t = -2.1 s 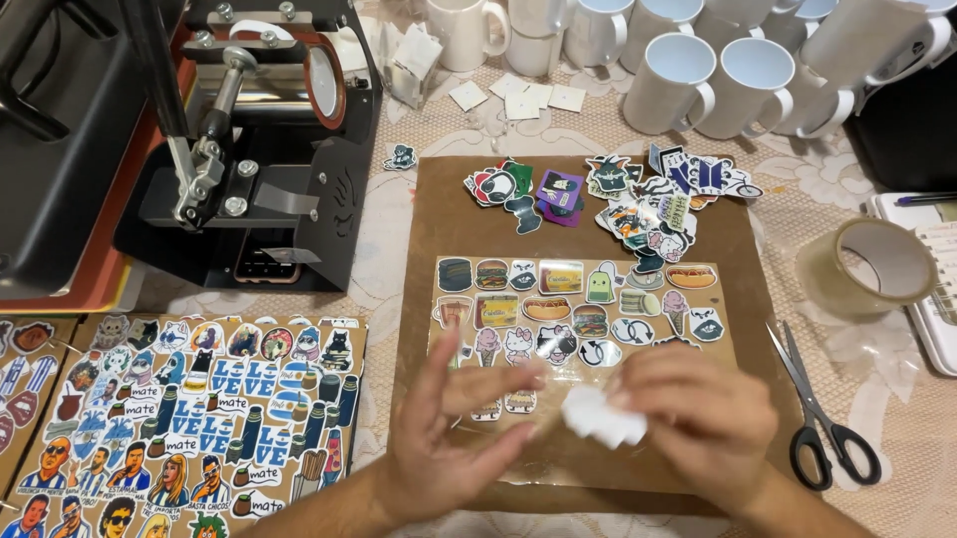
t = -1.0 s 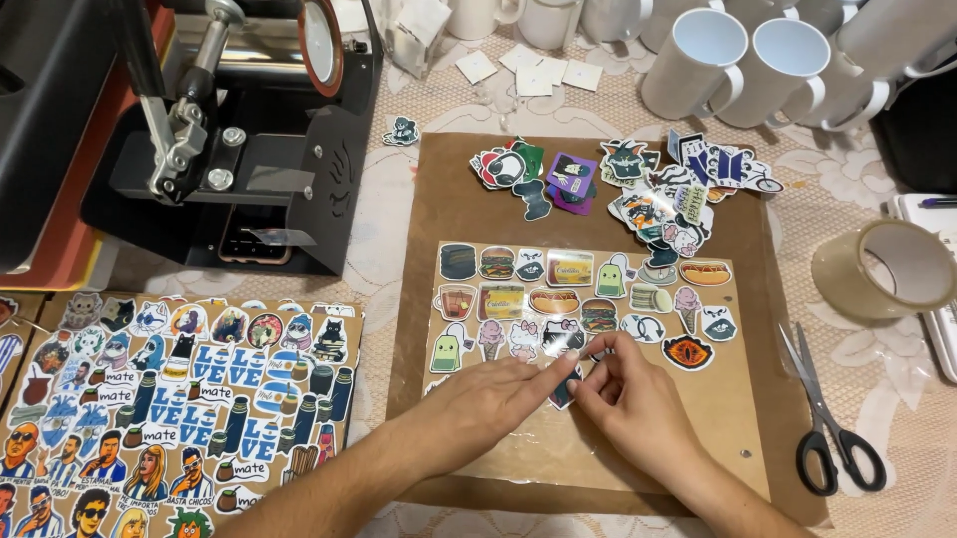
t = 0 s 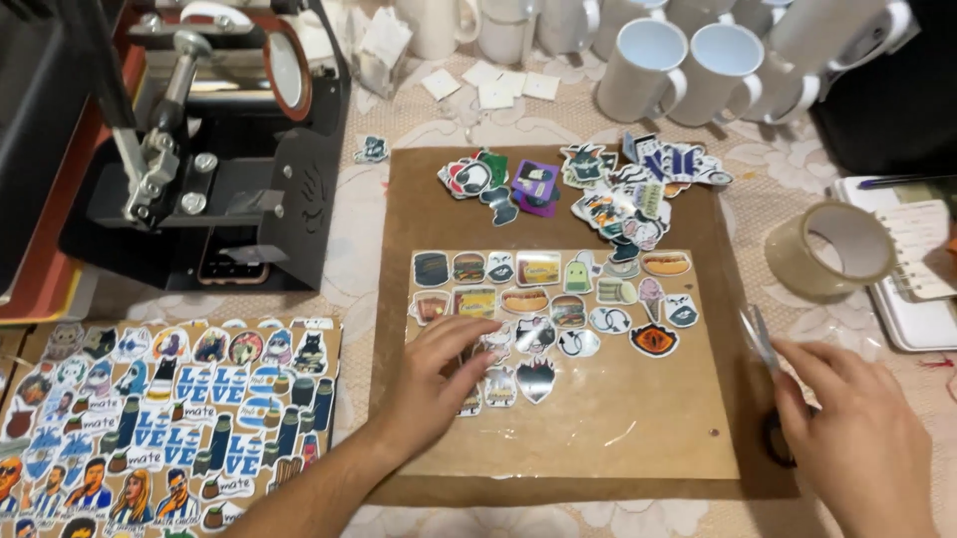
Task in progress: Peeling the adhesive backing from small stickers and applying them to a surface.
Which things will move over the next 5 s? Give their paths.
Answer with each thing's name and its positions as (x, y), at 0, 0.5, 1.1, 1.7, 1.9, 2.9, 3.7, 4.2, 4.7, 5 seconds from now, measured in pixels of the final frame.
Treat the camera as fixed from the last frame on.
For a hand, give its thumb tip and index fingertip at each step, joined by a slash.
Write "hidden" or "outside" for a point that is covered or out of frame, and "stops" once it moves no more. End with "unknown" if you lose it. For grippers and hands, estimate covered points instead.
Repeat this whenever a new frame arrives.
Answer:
black-handled scissors: (778, 381) (784, 389) (813, 412) (654, 370) (655, 369) (594, 426) (580, 399) (694, 365) (746, 345) (781, 332)
small strip of clear tape: hidden (477, 325) (525, 381) (579, 379) (575, 373) (565, 384) (551, 363) hidden hidden hidden
left hand: (494, 357)/(501, 323) (470, 343)/(476, 313) (517, 392)/(528, 367) (566, 390)/(575, 356) (559, 382)/(550, 320) (558, 383)/(562, 367) (540, 372)/(546, 354) (523, 380)/(515, 357) (485, 374)/(475, 340) (480, 369)/(468, 338)
right hand: (785, 379)/(778, 340) (796, 447)/(798, 379) (747, 460)/(774, 427) (599, 380)/(633, 378) (599, 379)/(631, 378) (554, 478)/(575, 441) (587, 389)/(595, 389) (689, 401)/(691, 347) (682, 292)/(678, 273) (644, 245)/(651, 248)

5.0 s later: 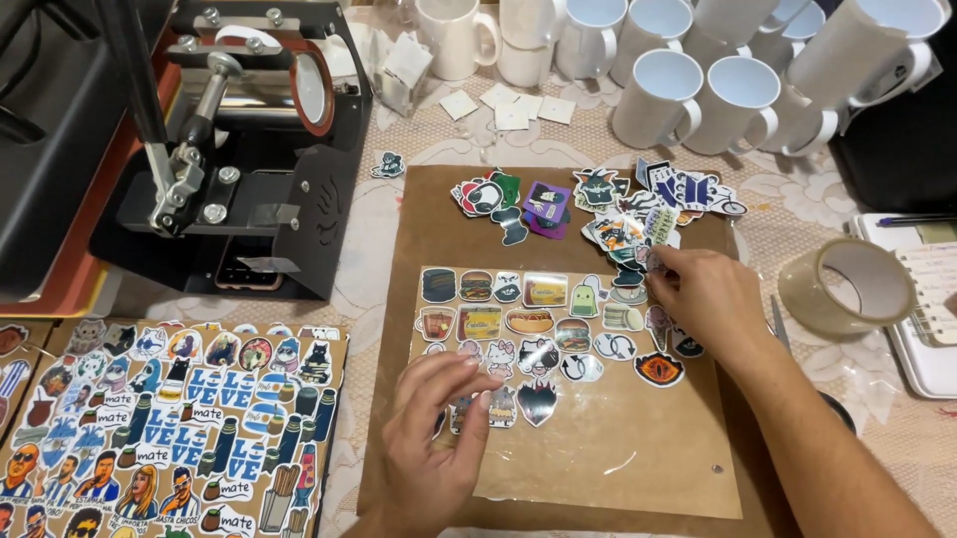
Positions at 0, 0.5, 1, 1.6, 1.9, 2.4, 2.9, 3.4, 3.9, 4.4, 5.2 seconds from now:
black-handled scissors: (782, 335) (782, 335) (782, 335) (782, 335) (782, 335) (782, 335) (782, 335) (782, 335) (782, 335) (791, 383) (720, 513)
pink Hello Kitty sticker: (650, 259) (638, 279) (566, 409) (562, 418) (561, 419) (561, 402) (584, 405) (581, 404) stops
small strip of clear tape: hidden hidden hidden hidden hidden hidden hidden hidden hidden (546, 409) (581, 439)
left hand: (484, 397)/(473, 365) (501, 417)/(485, 374) (538, 420)/(546, 481) (553, 429)/(548, 471) (533, 459)/(530, 454) (528, 419)/(458, 337) (556, 437)/(531, 363) (564, 464)/(578, 393) (571, 470)/(576, 390) (539, 407)/(547, 396) (573, 443)/(582, 435)
right hand: (658, 275)/(666, 278) (652, 306)/(654, 269) (594, 415)/(575, 361) (579, 421)/(559, 372) (579, 420)/(564, 370) (591, 425)/(577, 396) (596, 396)/(598, 370) (586, 391)/(596, 362) (585, 388)/(600, 370) (789, 422)/(799, 382) (630, 482)/(643, 458)

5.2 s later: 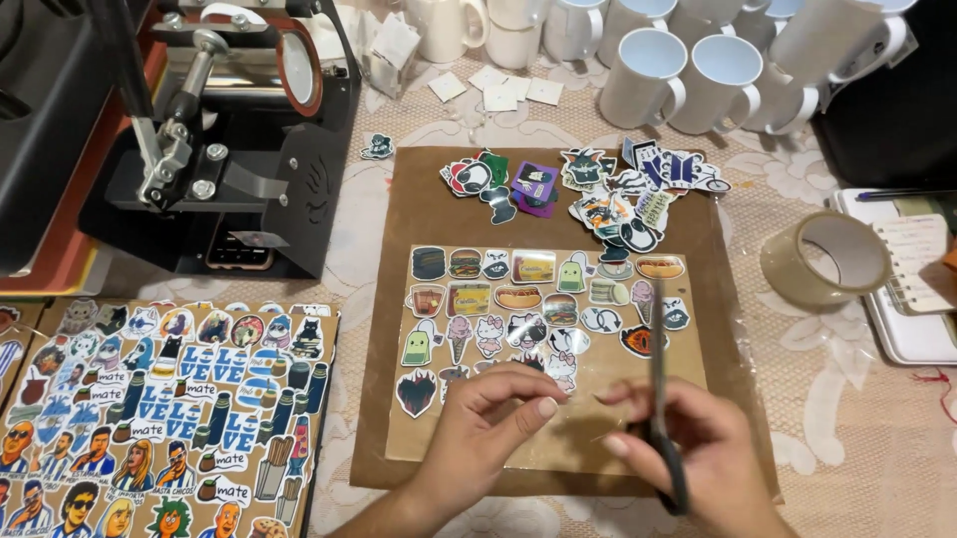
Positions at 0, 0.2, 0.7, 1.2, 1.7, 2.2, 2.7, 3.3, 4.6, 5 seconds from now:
black-handled scissors: (659, 403) (631, 389) (630, 380) (582, 445) (586, 434) (577, 401) (726, 370) hidden (767, 342) (767, 342)
small strip of clear tape: (562, 400) (568, 406) (568, 404) (562, 392) (565, 401) (540, 363) hidden hidden hidden hidden
left hand: (555, 403)/(563, 396) (553, 407)/(562, 403) (556, 408)/(555, 397) (555, 398)/(560, 390) (557, 401)/(564, 388) (541, 384)/(539, 364) (512, 392)/(502, 360) (468, 383)/(451, 346) (433, 268)/(413, 202) (438, 277)/(425, 210)
right hand: (611, 443)/(624, 420) (584, 420)/(607, 409) (585, 411)/(605, 401) (551, 510)/(564, 459) (559, 468)/(579, 466) (605, 407)/(597, 395) (714, 405)/(747, 362) (651, 256)/(630, 223) (522, 209)/(524, 182) (490, 208)/(496, 191)

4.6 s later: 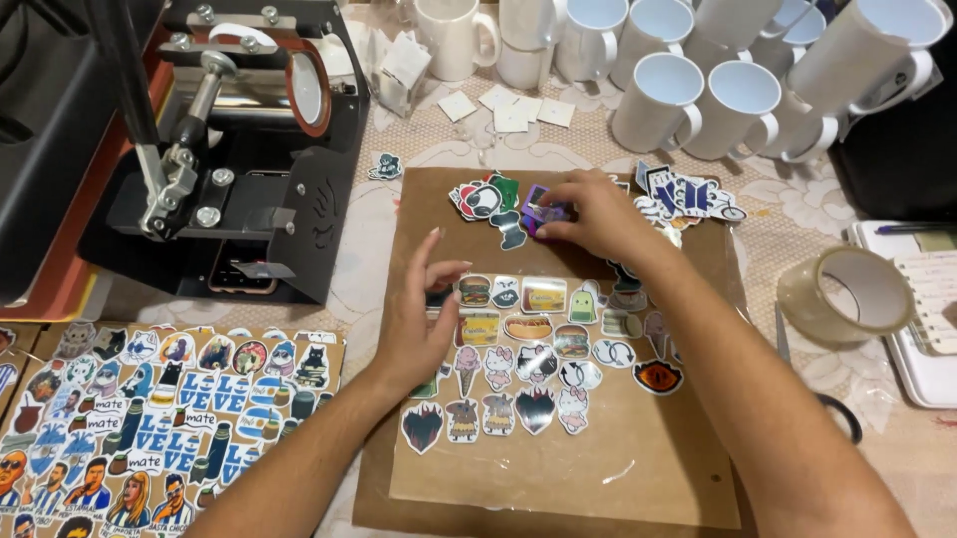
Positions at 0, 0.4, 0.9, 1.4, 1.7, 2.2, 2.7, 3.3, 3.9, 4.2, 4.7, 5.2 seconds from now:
dark cat-shaped sticker: (510, 230) (507, 229) (553, 294) (538, 415) (532, 421) (537, 394) (531, 383) (472, 312) (477, 304) (493, 298) stops
dark monster figure sticker: hidden hidden hidden hidden hidden hidden hidden (675, 217) (658, 197) (646, 314) (565, 469) (552, 474)
left hand: (452, 298)/(433, 231) (456, 307)/(444, 239) (458, 309)/(423, 244) (531, 461)/(532, 472) (515, 437)/(522, 451) (490, 396)/(496, 391) (498, 374)/(502, 369) (469, 329)/(440, 286) (459, 315)/(413, 241) (475, 310)/(443, 239) (539, 475)/outside outside
right hand: (541, 235)/(543, 207) (507, 232)/(513, 215) (577, 292)/(578, 300) (556, 437)/(548, 426) (555, 432)/(551, 423) (559, 409)/(564, 412) (558, 402)/(568, 399) (660, 227)/(665, 203) (662, 202)/(668, 192) (649, 317)/(657, 306) (602, 441)/(586, 444) (592, 453)/(571, 451)

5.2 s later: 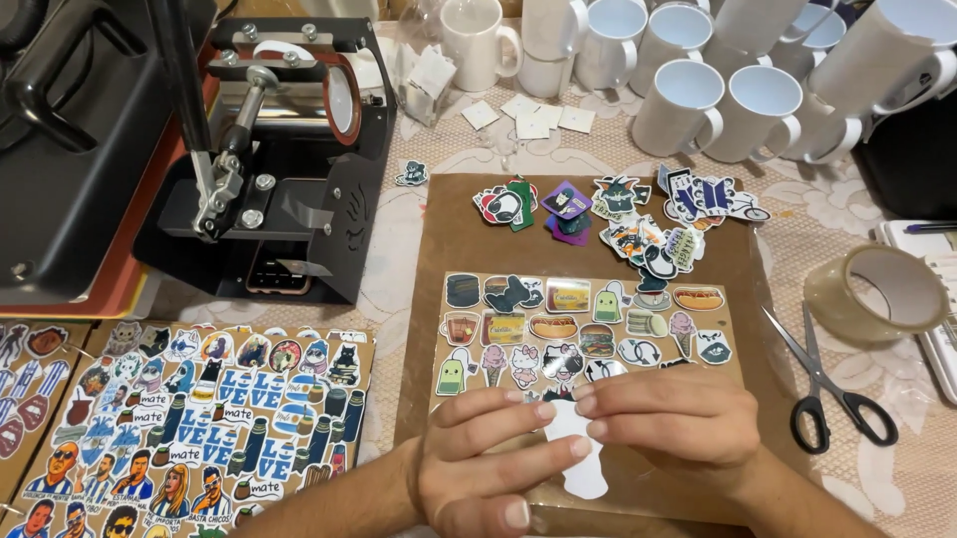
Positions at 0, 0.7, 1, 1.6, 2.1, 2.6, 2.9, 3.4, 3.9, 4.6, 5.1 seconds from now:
dark monster figure sticker: (577, 450) (580, 448) (574, 376) (645, 401) stops
dark blue character sticker: (652, 282) (652, 282) (652, 282) (652, 282) (652, 282) (652, 282) (652, 282) (652, 282) (652, 282) (632, 302) (617, 316)
left hand: (515, 536)/(528, 510) (564, 445)/(495, 475) (554, 394)/(447, 272) (600, 455)/(579, 364) (611, 528)/(628, 414) (614, 525)/(625, 412) (612, 522)/(625, 403) (594, 472)/(630, 396) (578, 400)/(590, 342) (633, 288)/(631, 293) (600, 314)/(584, 311)
right hand: (615, 431)/(594, 431) (619, 432)/(599, 429) (622, 392)/(609, 346) (664, 379)/(667, 359) (652, 381)/(662, 369) (649, 386)/(659, 385) (638, 397)/(650, 395) (663, 418)/(645, 404) (652, 413)/(644, 400) (671, 397)/(672, 377) (626, 418)/(667, 374)

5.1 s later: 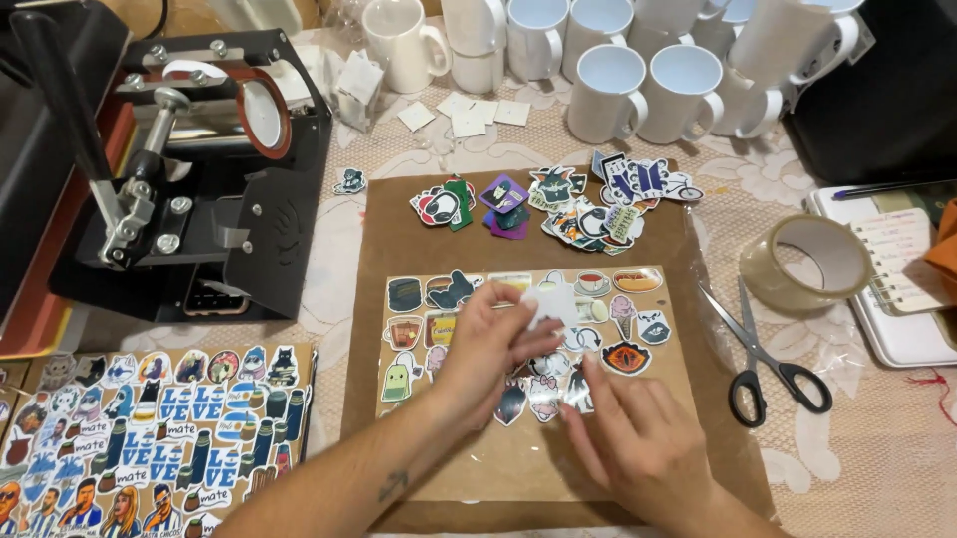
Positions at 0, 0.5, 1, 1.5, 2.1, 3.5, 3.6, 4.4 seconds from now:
dark blue character sticker: (552, 305) (561, 348) (571, 349) (562, 351) (649, 398) (626, 385) (626, 385) (615, 381)
left hand: (535, 305)/(520, 303) (545, 358)/(557, 326) (553, 363)/(567, 335) (550, 359)/(553, 325) (625, 372)/(634, 336) (588, 447)/(605, 394) (590, 449)/(604, 395) (599, 482)/(608, 391)
right hand: (559, 406)/(589, 360) (539, 422)/(570, 368) (540, 417)/(569, 363) (577, 420)/(587, 372) (656, 373)/(644, 353) (635, 376)/(636, 383) (636, 374)/(637, 381) (618, 378)/(655, 362)

